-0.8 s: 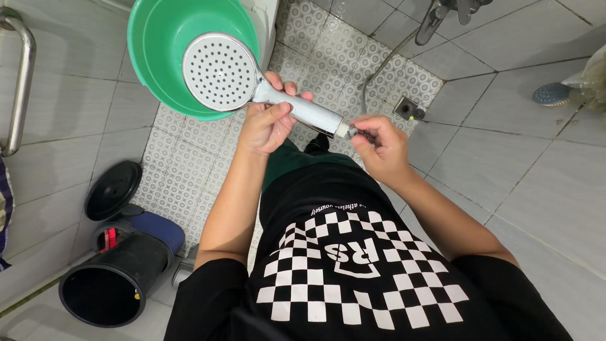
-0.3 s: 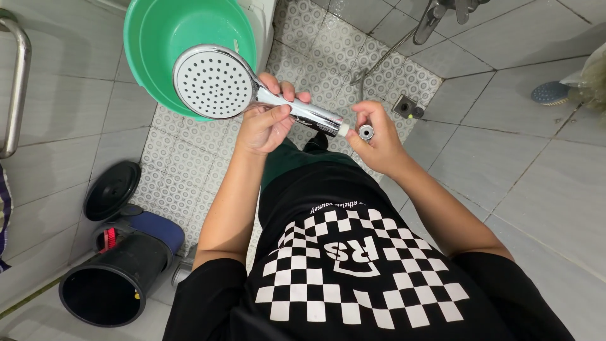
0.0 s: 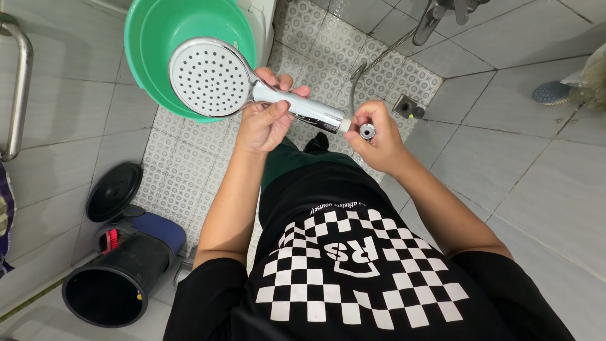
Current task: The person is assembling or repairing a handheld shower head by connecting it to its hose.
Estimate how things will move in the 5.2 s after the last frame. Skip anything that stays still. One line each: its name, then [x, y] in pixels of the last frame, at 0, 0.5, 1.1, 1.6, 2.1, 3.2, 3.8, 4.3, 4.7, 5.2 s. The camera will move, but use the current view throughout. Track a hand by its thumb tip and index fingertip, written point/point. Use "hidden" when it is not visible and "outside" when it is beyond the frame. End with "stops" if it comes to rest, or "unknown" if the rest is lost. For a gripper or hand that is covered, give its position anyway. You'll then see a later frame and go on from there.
chrome handheld shower head: [248, 88] [253, 94] [257, 98] [252, 102] [252, 109] [259, 79] [249, 85] [239, 87] [235, 102] [230, 105]
flexible metal shower hose: [354, 83] [364, 87] [363, 83] [364, 86] [358, 81] [349, 96] [333, 99] [345, 97] [336, 97] [344, 98]
left hand: [285, 105]/[272, 81] [291, 113]/[280, 89] [298, 123]/[290, 101] [291, 123]/[281, 104] [298, 131]/[291, 121] [286, 104]/[297, 62] [275, 101]/[276, 59] [266, 68]/[268, 72] [252, 102]/[274, 93] [242, 82]/[265, 89]
right hand: [347, 134]/[360, 116] [350, 143]/[358, 117] [330, 158]/[353, 128] [338, 147]/[348, 130] [343, 143]/[342, 126] [341, 137]/[341, 133] [342, 139]/[342, 123] [333, 136]/[339, 120] [323, 155]/[318, 137] [329, 138]/[336, 124]

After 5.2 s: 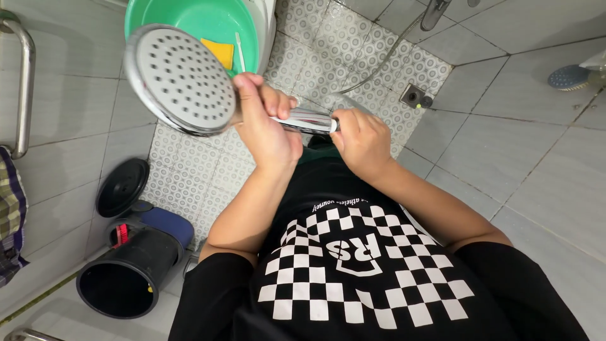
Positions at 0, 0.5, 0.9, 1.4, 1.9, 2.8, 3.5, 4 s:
chrome handheld shower head: [225, 102] [236, 95] [241, 105] [244, 112] [241, 103] [262, 91] [246, 101] [252, 85]
flexible metal shower hose: [345, 91] [350, 82] [332, 96] [347, 95] [341, 85] [351, 100] [339, 80] [347, 101]
left hand: [236, 78]/[261, 85] [247, 77]/[271, 82] [257, 97]/[283, 101] [276, 132]/[296, 131] [260, 81]/[271, 76] [306, 106]/[326, 87] [287, 106]/[284, 74] [285, 76]/[286, 69]
right hand: [330, 132]/[336, 118] [322, 145]/[339, 135] [322, 157]/[341, 146] [324, 165]/[330, 159] [330, 136]/[342, 124] [326, 146]/[341, 140] [325, 157]/[337, 153] [324, 146]/[336, 143]

